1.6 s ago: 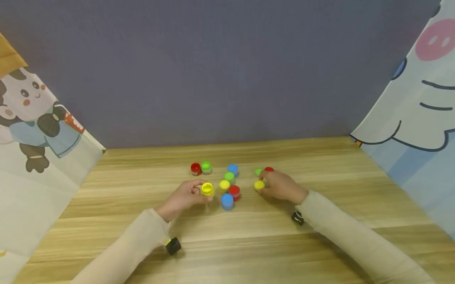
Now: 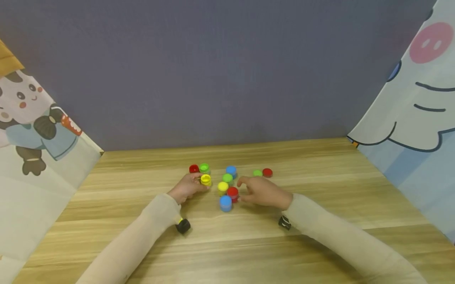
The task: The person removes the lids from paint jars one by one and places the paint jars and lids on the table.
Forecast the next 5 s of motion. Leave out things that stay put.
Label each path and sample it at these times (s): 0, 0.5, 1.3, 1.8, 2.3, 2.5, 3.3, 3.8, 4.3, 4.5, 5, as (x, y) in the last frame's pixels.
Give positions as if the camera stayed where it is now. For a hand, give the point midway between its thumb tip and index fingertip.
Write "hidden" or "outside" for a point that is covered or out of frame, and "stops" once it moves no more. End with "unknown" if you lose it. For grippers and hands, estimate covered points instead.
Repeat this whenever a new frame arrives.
red paint jar: (233, 196) (233, 196) (233, 194) (234, 194) (238, 199) (239, 203) (233, 230) (233, 235) stops
red lid: (232, 191) (232, 191) (232, 191) (234, 191) (238, 196) (239, 200) (233, 229) (233, 233) stops
left hand: (209, 184) (209, 183) (207, 184) (200, 183) (206, 192) (211, 198) (228, 226) (234, 241) (238, 244) stops
right hand: (240, 195) (236, 196) (233, 195) (234, 195) (239, 201) (238, 206) (233, 233) (234, 239) stops

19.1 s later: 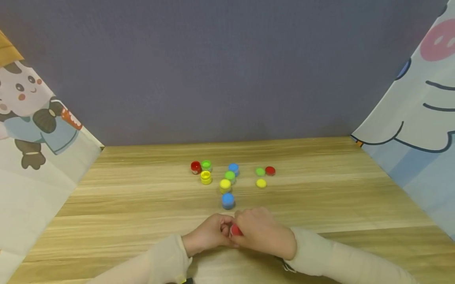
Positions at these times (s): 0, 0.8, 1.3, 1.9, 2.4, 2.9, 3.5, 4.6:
red paint jar: (235, 232) (236, 232) (237, 231) (223, 222) (210, 210) (203, 202) (193, 191) (191, 176)
red lid: (237, 230) (239, 227) (246, 218) (261, 209) (271, 195) (275, 185) stops
left hand: (242, 243) (243, 241) (243, 238) (229, 228) (215, 215) (207, 206) (197, 195) (195, 179)
right hand: (239, 236) (242, 235) (251, 227) (265, 215) (272, 200) (278, 190) (277, 185) (246, 198)

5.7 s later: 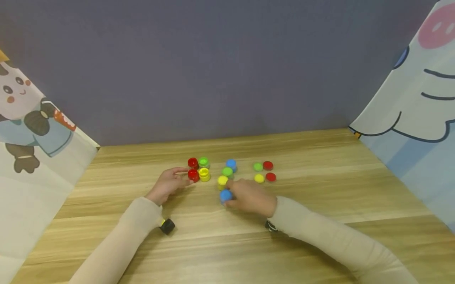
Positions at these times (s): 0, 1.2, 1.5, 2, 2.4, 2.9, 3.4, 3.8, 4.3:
blue paint jar: (226, 197) (235, 221) (236, 224) (236, 226) (236, 225) (235, 224) (235, 225) (237, 226) (237, 229)
left hand: (191, 177) (235, 223) (239, 229) (241, 235) stops
right hand: (226, 202) (239, 224) (240, 227) (238, 232) (239, 228) (238, 230) (238, 233) (239, 233) (234, 229)

